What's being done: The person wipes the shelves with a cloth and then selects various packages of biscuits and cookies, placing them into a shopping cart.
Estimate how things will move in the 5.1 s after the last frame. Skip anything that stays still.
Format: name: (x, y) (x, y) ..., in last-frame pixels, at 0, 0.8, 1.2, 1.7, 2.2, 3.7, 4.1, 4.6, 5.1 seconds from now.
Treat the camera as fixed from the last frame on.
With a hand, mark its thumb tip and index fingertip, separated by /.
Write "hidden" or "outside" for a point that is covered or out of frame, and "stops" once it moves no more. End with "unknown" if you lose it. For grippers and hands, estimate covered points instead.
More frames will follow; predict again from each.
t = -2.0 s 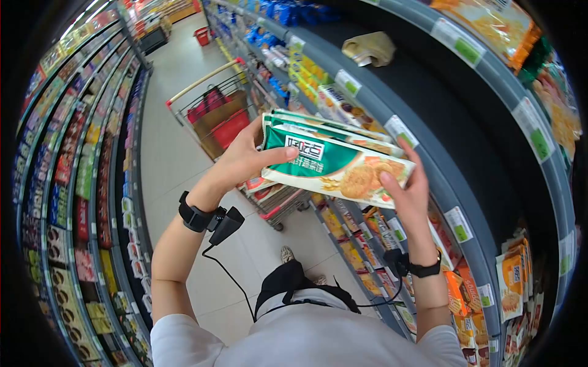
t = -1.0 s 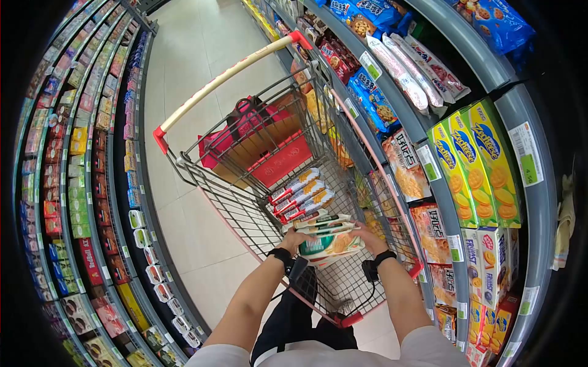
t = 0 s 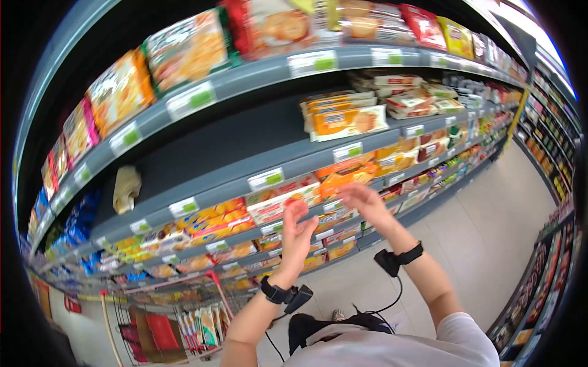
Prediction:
stack of orange and white biscuit packs: (344, 117) (336, 122) (335, 128) (340, 131) (344, 127) (319, 258) (309, 359) outside (171, 335)
left hand: (314, 219)/(300, 202) (296, 91)/(291, 80) (286, 136)/(279, 117) (301, 130)/(296, 109) (319, 139)/(311, 104) (337, 315)/(257, 281) outside outside (158, 351)/(161, 346)
right hand: (343, 201)/(338, 191) (361, 126)/(358, 91) (361, 127)/(357, 94) (368, 122)/(376, 88) (369, 116)/(368, 93) (369, 246)/(325, 197) (322, 345)/(285, 332) outside (161, 323)/(168, 312)

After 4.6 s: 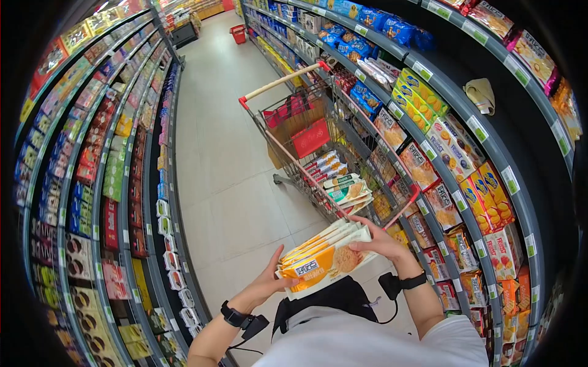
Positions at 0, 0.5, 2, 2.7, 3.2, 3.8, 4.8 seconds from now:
stack of orange and white biscuit packs: (324, 257) (344, 161) (327, 166) stops
shopping cart with red trim: (323, 156) (323, 156) (336, 160) stops
red and yellow biscuit box: (476, 206) (476, 206) (476, 206) (476, 206) (477, 207) (479, 214) (353, 169)
left hand: (298, 281)/(283, 248) (324, 152)/(319, 150) (320, 200)/(324, 195) (437, 211)/(440, 207) (481, 181)/(481, 163) (470, 211)/(479, 179) (346, 173)/(341, 175)
right hand: (351, 248)/(352, 219) (362, 152)/(366, 154) (392, 193)/(397, 193) (497, 250)/(504, 250) (502, 220)/(511, 220) (494, 238)/(508, 223) (488, 216)/(502, 201)

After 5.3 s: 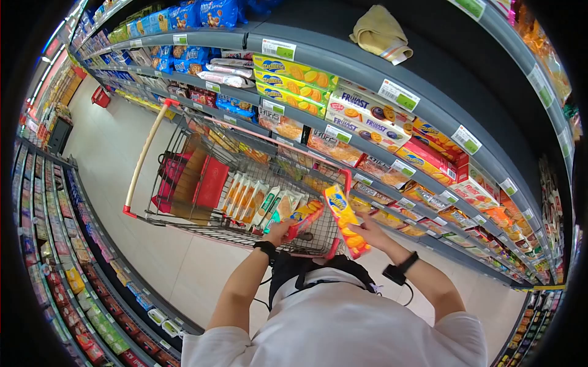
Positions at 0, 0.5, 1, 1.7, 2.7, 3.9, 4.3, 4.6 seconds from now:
red and yellow biscuit box: (304, 220) (303, 243) (317, 241) hidden (318, 229) (318, 229) hidden hidden
red and yellow biscuit box: (346, 220) (318, 245) (323, 240) stops
red and yellow biscuit box: (427, 160) (427, 160) (429, 157) (413, 185) (308, 221) (302, 207) stops
white and purple Fruiast box: (367, 123) (367, 123) (367, 123) (367, 123) (365, 120) (341, 181) (328, 199) (322, 215)
left hand: (294, 220)/(293, 223) (306, 241)/(304, 242) (320, 227)/(317, 225) (389, 179)/(374, 159) (315, 225)/(299, 208) (351, 185)/(338, 176) (316, 192)/(330, 195) (308, 203)/(325, 210)
right hand: (349, 228)/(355, 214) (316, 239)/(318, 242) (423, 167)/(432, 149) (417, 200)/(427, 179) (389, 137)/(400, 110) (355, 197)/(352, 177) (323, 191)/(325, 204) (324, 197)/(332, 205)

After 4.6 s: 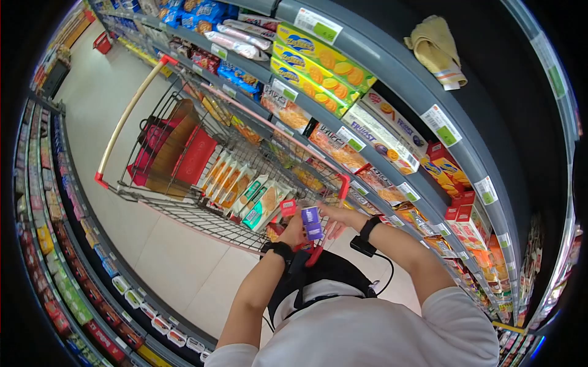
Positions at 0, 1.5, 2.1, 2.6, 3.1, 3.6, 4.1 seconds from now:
white and purple Fruiast box: (311, 221) hidden hidden (294, 209) (290, 199) stops
bunch of white and purple Fruiast boxes: (388, 131) (328, 184) (308, 208) (308, 203) stops
stack of green and yellow biscuit boxes: (321, 70) (321, 70) (321, 70) (321, 70) (310, 81) (325, 87) (365, 112)
left hand: (298, 205)/(315, 215) (316, 208)/(312, 188) (305, 245)/(311, 224) (297, 222)/(297, 206) (305, 48)/(319, 70) (334, 57)/(327, 70) (357, 80)/(357, 91)
right hand: (318, 203)/(322, 210) (345, 220)/(355, 174) (296, 197)/(311, 198) (333, 153)/(340, 150) (389, 80)/(386, 81) (397, 96)/(387, 90) (387, 124)/(382, 117)

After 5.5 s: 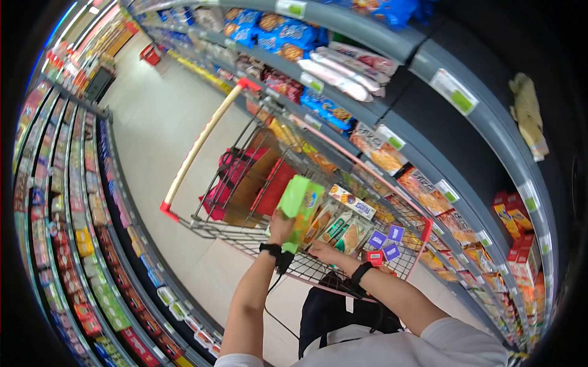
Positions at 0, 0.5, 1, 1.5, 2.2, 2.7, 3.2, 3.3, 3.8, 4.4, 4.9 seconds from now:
pair of red and yellow biscuit boxes: (512, 213) (512, 213) (503, 214) (493, 215) (355, 240) (315, 229) (310, 226) stops
pair of white and red Fruiast boxes: (524, 261) (524, 261) (524, 261) (524, 261) (524, 261) (524, 261) (524, 261) (524, 261) (512, 262) (512, 255) (513, 263)
left hand: (297, 219)/(282, 207) (464, 240)/(458, 214) (508, 219)/(509, 202) (496, 218)/(498, 198) (349, 275)/(339, 263) (307, 253)/(303, 246) (503, 281)/(498, 253) (523, 276)/(515, 249) (513, 218)/(514, 206) (529, 236)/(525, 232) (530, 258)/(523, 248)
right hand: (308, 249)/(311, 238) (479, 249)/(480, 240) (508, 266)/(507, 261) (504, 260)/(503, 255) (412, 244)/(408, 233) (415, 257)/(414, 248) (513, 286)/(516, 286) (518, 288)/(520, 289) (527, 276)/(522, 269) (529, 262)/(521, 258) (533, 264)/(526, 258)

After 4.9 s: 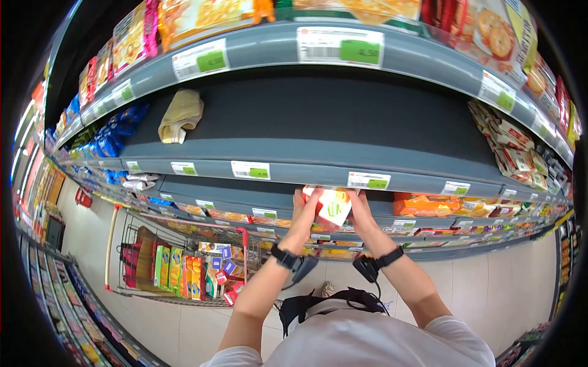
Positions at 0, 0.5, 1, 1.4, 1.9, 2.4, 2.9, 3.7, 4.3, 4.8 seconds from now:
pair of white and red Fruiast boxes: (329, 206) (233, 251) (190, 270) (193, 274) stops
bunch of bright orange biscuit packs: (425, 205) (425, 205) (425, 205) (425, 205) (425, 205) (425, 205) (426, 205) (398, 204) (397, 203) (388, 210)
left hand: (315, 188)/(311, 186) (222, 283)/(217, 277) (175, 283)/(179, 284) (186, 284)/(186, 284) (261, 275)/(260, 272) (390, 206)/(379, 191) (397, 161)/(390, 153) (368, 170)/(365, 169) (356, 150)/(359, 153) (362, 175)/(369, 178)
right hand: (347, 186)/(346, 188) (235, 264)/(237, 255) (186, 275)/(189, 278) (196, 283)/(200, 284) (305, 249)/(307, 247) (435, 217)/(436, 216) (447, 198)/(434, 199) (421, 166)/(409, 171) (406, 164)/(395, 168) (411, 185)/(400, 186)

